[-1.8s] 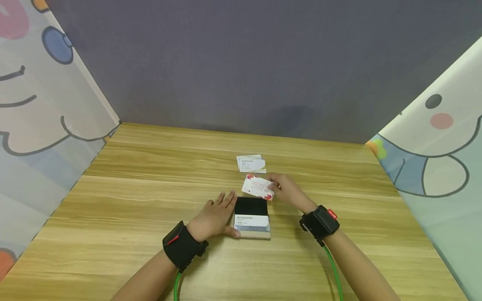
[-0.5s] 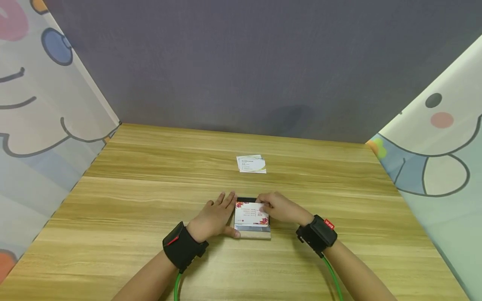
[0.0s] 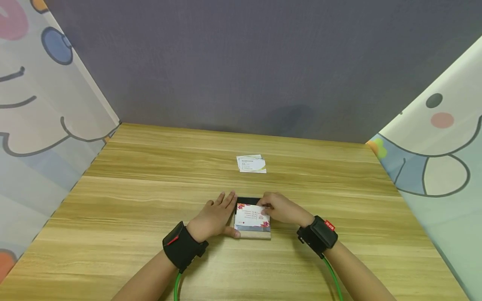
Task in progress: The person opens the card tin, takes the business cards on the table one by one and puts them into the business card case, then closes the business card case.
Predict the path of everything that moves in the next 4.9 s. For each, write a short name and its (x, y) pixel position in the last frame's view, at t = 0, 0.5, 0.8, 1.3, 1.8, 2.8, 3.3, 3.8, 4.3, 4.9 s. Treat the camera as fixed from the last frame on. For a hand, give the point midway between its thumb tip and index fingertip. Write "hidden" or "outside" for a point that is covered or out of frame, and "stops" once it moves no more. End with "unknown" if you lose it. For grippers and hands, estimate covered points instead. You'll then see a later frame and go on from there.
white business card with yellow curve: (252, 166) (252, 166) (252, 166) (252, 166) (252, 166) (252, 166) (251, 166) (252, 175) (251, 184) (252, 184)
right hand: (259, 215) (259, 215) (258, 218) (258, 224) (257, 224) (262, 172) (256, 174) (257, 182) (257, 189) (258, 186)

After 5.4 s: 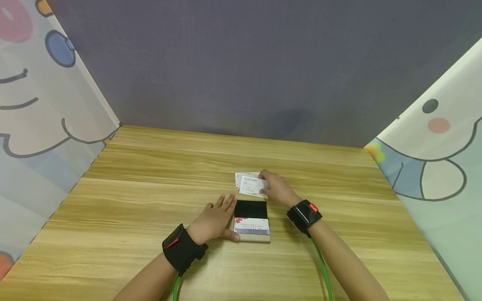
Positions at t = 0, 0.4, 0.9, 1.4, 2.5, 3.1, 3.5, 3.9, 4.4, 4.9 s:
white business card with yellow curve: (253, 186) (255, 187) (252, 201) (251, 211) (251, 223) stops
right hand: (259, 187) (262, 185) (259, 199) (257, 208) (255, 225) (253, 225) (255, 202) (257, 185) stops

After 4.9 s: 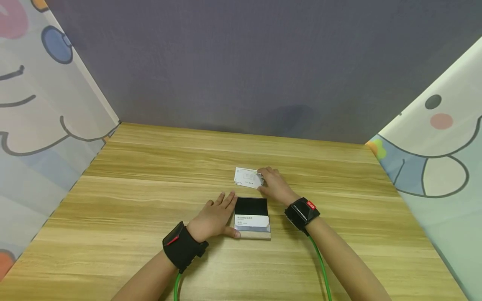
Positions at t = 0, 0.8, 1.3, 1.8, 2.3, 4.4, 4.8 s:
business card with green leaves: (249, 178) (251, 180) (252, 182) (254, 195) (252, 207) (252, 221) (252, 222)
right hand: (258, 182) (260, 179) (264, 180) (265, 193) (263, 204) (257, 218) (259, 186)

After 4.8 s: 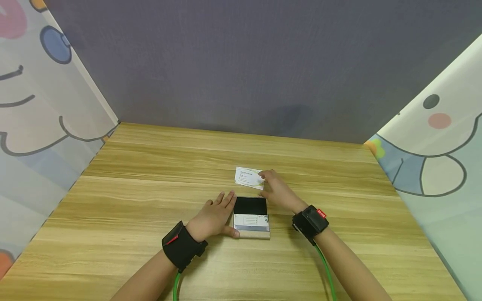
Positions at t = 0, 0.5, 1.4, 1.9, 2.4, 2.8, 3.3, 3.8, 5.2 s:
white business card with yellow curve: (249, 176) (249, 176) (249, 177) (251, 178) (252, 183) (254, 186) (254, 196) (254, 205) (251, 218)
right hand: (258, 186) (260, 182) (258, 184) (259, 184) (261, 182) (265, 183) (266, 193) (264, 202) (258, 215)

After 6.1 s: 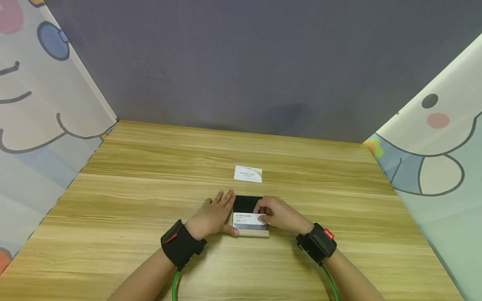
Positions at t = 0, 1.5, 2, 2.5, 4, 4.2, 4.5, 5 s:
white company logo card: (248, 174) (248, 174) (247, 174) (250, 180) (252, 181) (252, 183) (253, 184) (254, 193)
right hand: (256, 221) (254, 178) (253, 182) (257, 188) (258, 184) (259, 181) (261, 180) (262, 190)

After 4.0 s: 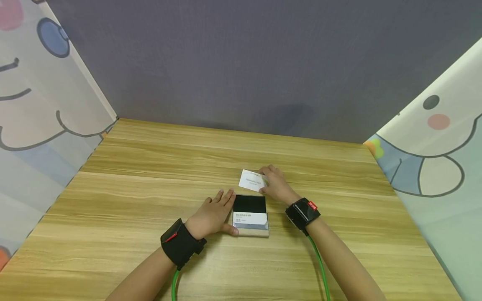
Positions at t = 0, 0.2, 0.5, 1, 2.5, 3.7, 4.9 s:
white company logo card: (252, 181) (252, 183) (254, 183) (254, 193) (251, 214) (249, 218) (249, 218)
right hand: (258, 183) (259, 181) (262, 179) (262, 189) (257, 209) (251, 230) unknown

